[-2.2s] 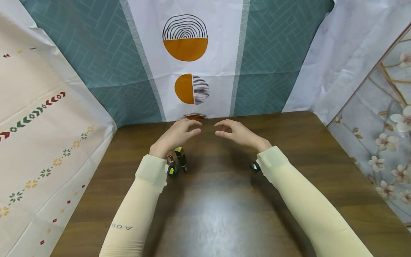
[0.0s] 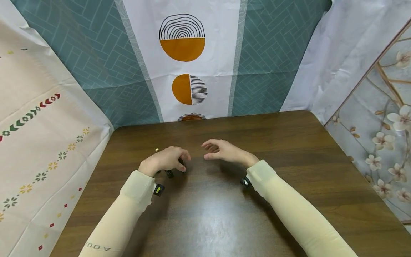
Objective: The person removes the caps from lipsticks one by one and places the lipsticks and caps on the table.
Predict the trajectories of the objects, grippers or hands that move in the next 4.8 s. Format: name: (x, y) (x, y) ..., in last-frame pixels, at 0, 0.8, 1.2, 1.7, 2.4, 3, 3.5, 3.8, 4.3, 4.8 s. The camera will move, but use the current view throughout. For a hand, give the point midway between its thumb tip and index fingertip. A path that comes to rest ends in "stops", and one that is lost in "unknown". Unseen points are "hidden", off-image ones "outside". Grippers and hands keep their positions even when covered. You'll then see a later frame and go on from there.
round black lipstick with pink tip: (183, 170) (183, 170) (189, 167) (193, 159) (201, 146) (210, 138) (216, 139) (218, 141) (218, 140) (221, 138)
round black lipstick cap: (181, 163) (181, 161) (183, 157) (186, 151) (193, 143) (201, 137) (205, 140) stops
left hand: (186, 166) (182, 166) (184, 161) (188, 155) (195, 144) (204, 139) (209, 141) (211, 142) (211, 140) (211, 138)
right hand: (201, 152) (193, 159) (193, 159) (191, 159) (198, 147) (206, 139) (211, 140) (215, 142) (215, 140) (218, 139)

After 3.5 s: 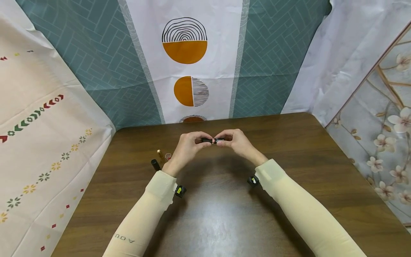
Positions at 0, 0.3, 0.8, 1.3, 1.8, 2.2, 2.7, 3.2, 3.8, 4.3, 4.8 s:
round black lipstick with pink tip: (218, 141) (220, 142) (220, 141) (222, 139) (226, 136) (227, 135) (231, 133) (238, 133) (240, 137) (244, 140) (244, 145)
round black lipstick cap: (207, 141) (209, 142) (209, 141) (210, 139) (205, 135) (209, 134) (214, 134) (225, 135) (227, 138) (234, 142) (236, 147)
left hand: (210, 142) (213, 143) (213, 142) (213, 140) (208, 135) (212, 133) (218, 133) (227, 135) (231, 138) (236, 143) (237, 147)
right hand: (213, 142) (216, 143) (216, 142) (219, 140) (225, 137) (226, 136) (229, 134) (236, 134) (239, 136) (243, 141) (243, 146)

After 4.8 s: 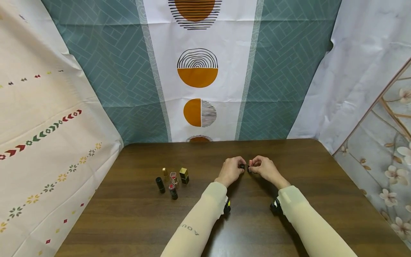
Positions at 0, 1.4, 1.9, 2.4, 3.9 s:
left hand: (243, 168) (237, 163) (237, 163) (234, 161) (207, 156)
right hand: (249, 167) (254, 157) (255, 157) (251, 154) (228, 158)

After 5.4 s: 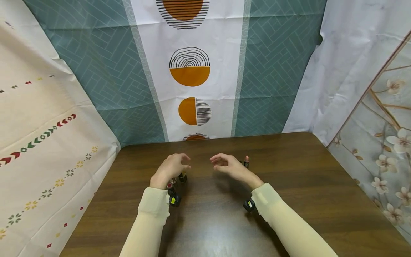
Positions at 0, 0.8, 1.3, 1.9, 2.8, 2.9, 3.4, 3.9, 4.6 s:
square black and gold lipstick with red tip: (184, 178) (184, 178) (186, 176) (196, 171) (199, 166) (199, 166) (203, 165) (211, 162) (222, 158)
square black and gold lipstick cap: (182, 174) (182, 171) (183, 168) (190, 163) (194, 160) (194, 160) (196, 161) (202, 159) (206, 152)
left hand: (188, 164) (184, 173) (184, 169) (191, 162) (195, 159) (195, 159) (196, 163) (205, 162) (207, 153)
right hand: (210, 164) (204, 167) (201, 170) (197, 168) (197, 167) (197, 166) (201, 165) (209, 162) (221, 159)

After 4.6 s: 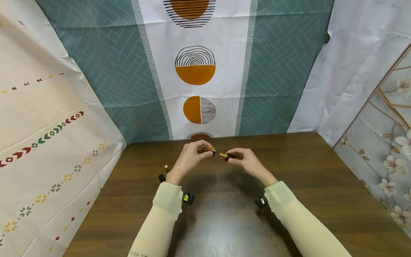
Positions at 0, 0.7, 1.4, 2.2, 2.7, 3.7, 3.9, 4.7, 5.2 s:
square black and gold lipstick with red tip: (226, 156) (240, 149) (253, 151) (255, 168) stops
square black and gold lipstick cap: (211, 151) (222, 153) (236, 161) (245, 168) (246, 170) stops
left hand: (211, 152) (225, 153) (239, 161) (247, 169) (249, 172) (248, 171) (247, 170) (240, 167) (230, 164)
right hand: (226, 158) (240, 152) (252, 154) (254, 170) stops

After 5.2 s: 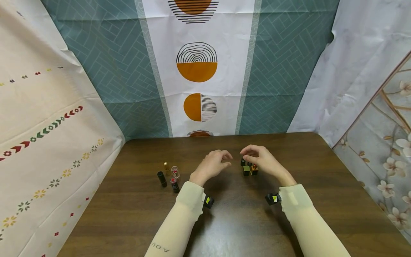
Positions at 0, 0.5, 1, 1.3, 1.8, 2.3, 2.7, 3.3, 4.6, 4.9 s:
lipstick with clear cap: (175, 172) (175, 172) hidden hidden hidden hidden (178, 174) (188, 173) (199, 166) (202, 164)
left hand: (230, 163) (219, 158) (204, 156) (197, 158) (188, 163) (181, 169) (178, 170) (185, 166) (196, 164) (198, 163)
right hand: (241, 156) (231, 158) (223, 160) (220, 162) (215, 163) (209, 167) (205, 168) (200, 169) (200, 168) (204, 166)

